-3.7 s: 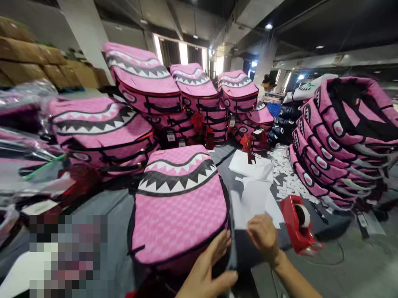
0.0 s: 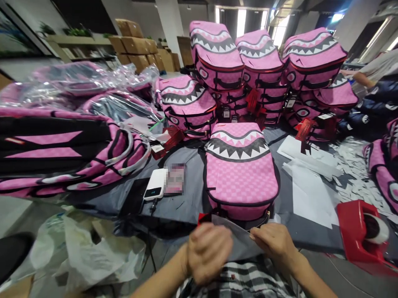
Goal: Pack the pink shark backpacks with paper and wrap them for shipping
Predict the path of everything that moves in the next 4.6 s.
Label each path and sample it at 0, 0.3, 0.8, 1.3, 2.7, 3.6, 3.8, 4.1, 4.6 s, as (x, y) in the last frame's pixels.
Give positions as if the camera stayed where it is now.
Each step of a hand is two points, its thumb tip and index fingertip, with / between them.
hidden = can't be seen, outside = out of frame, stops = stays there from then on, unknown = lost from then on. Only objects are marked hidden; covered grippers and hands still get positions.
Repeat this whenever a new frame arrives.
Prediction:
pink shark backpack: (241, 170) (241, 170) (241, 170) (241, 170) (241, 171) (244, 160) (241, 162) (243, 165) (241, 170)
translucent white wrapping paper: (238, 240) (239, 235) (252, 235) (255, 224) (247, 228) (255, 187) (247, 194) (255, 209) (248, 221)
left hand: (217, 236)/(222, 232) (234, 237)/(242, 228) (235, 230)/(239, 229) (234, 230)/(243, 229) (228, 221)/(233, 222) (222, 183)/(240, 182) (220, 175)/(233, 168) (229, 202)/(244, 194) (236, 229)/(234, 225)
right hand: (253, 232)/(252, 235) (249, 228)/(248, 234) (270, 232)/(276, 238) (268, 211)/(274, 214) (259, 231)/(262, 227) (271, 187)/(272, 182) (269, 200)/(265, 195) (277, 197)/(270, 203) (261, 219)/(257, 218)

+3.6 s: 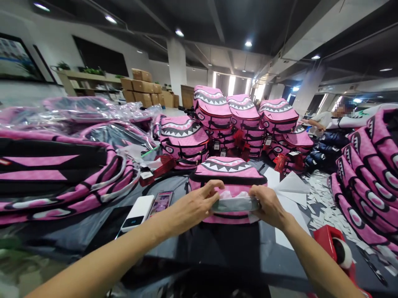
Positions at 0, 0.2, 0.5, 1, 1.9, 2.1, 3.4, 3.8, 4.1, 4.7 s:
pink shark backpack: (228, 184) (225, 185) (226, 188) (226, 195) (225, 191) (225, 193) stops
translucent white wrapping paper: (235, 204) (229, 210) (235, 224) (231, 249) (234, 252) (235, 254) (227, 258) (227, 259) (246, 248) (246, 251)
left hand: (210, 202)/(223, 200) (209, 195)/(219, 188) (214, 219)/(226, 211) (219, 257)/(218, 253) (226, 247)/(226, 246) (226, 250)/(224, 251) (216, 263)/(218, 270) (216, 273)/(220, 276) (244, 253)/(236, 263) (241, 264)/(235, 270)
right hand: (248, 205)/(248, 200) (247, 217)/(243, 211) (252, 214)/(248, 220) (244, 245)/(240, 245) (241, 247)/(241, 250) (242, 245)/(240, 246) (239, 259)/(242, 259) (245, 266)/(241, 268) (248, 264)/(242, 263) (257, 235)/(254, 243)

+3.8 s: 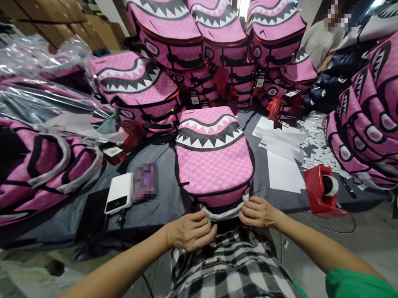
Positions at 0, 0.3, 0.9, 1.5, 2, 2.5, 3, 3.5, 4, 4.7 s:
translucent white wrapping paper: (225, 214) (243, 201) (243, 203) (243, 202) (242, 199) (223, 207) (243, 204) (246, 200) (247, 198) (245, 202)
left hand: (215, 230)/(220, 230) (241, 207)/(234, 214) (239, 213)/(234, 217) (238, 213)/(232, 213) (236, 209)/(231, 210) (197, 209)/(209, 204) (244, 208)/(242, 212) (237, 212)/(237, 212) (235, 212)/(235, 215) (248, 234)/(236, 218)
right hand: (243, 215)/(239, 216) (245, 213)/(240, 213) (253, 190)/(250, 196) (250, 189)/(247, 196) (252, 192)/(250, 192) (236, 207)/(241, 207) (242, 202)/(239, 200) (345, 207)/(341, 209) (344, 204)/(342, 211) (252, 215)/(248, 220)

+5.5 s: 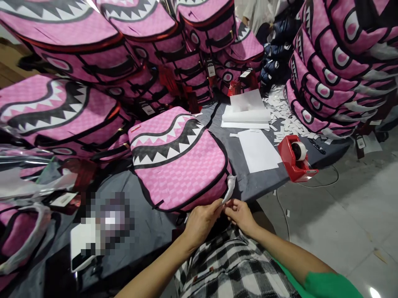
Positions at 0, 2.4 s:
pink shark backpack: (179, 161) (203, 160)
left hand: (220, 207)/(225, 206) (175, 186)/(191, 174)
right hand: (220, 208)/(225, 205) (178, 163)/(203, 165)

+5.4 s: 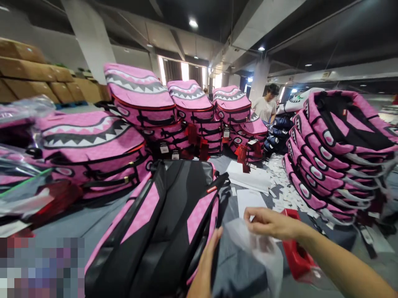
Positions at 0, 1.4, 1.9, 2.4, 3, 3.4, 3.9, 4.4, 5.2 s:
translucent white wrapping paper: (258, 247) outside outside outside outside outside outside outside outside
left hand: (240, 292)/(224, 233) outside unknown
right hand: (247, 224)/(251, 223) outside unknown

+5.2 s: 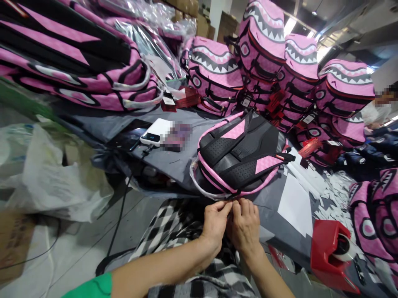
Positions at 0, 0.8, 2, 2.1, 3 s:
pink shark backpack: (241, 156) (241, 156) (230, 154) (235, 157) (237, 154)
translucent white wrapping paper: (231, 205) (240, 210) (244, 219) (246, 222) (236, 204)
left hand: (237, 202)/(235, 208) (240, 206)/(236, 199) (244, 207)/(236, 203) (245, 208)/(237, 206) (241, 206)/(239, 202)
right hand: (234, 208)/(231, 202) (241, 201)/(240, 203) (315, 257)/(309, 272) (280, 231)/(274, 240) (241, 202)/(243, 207)

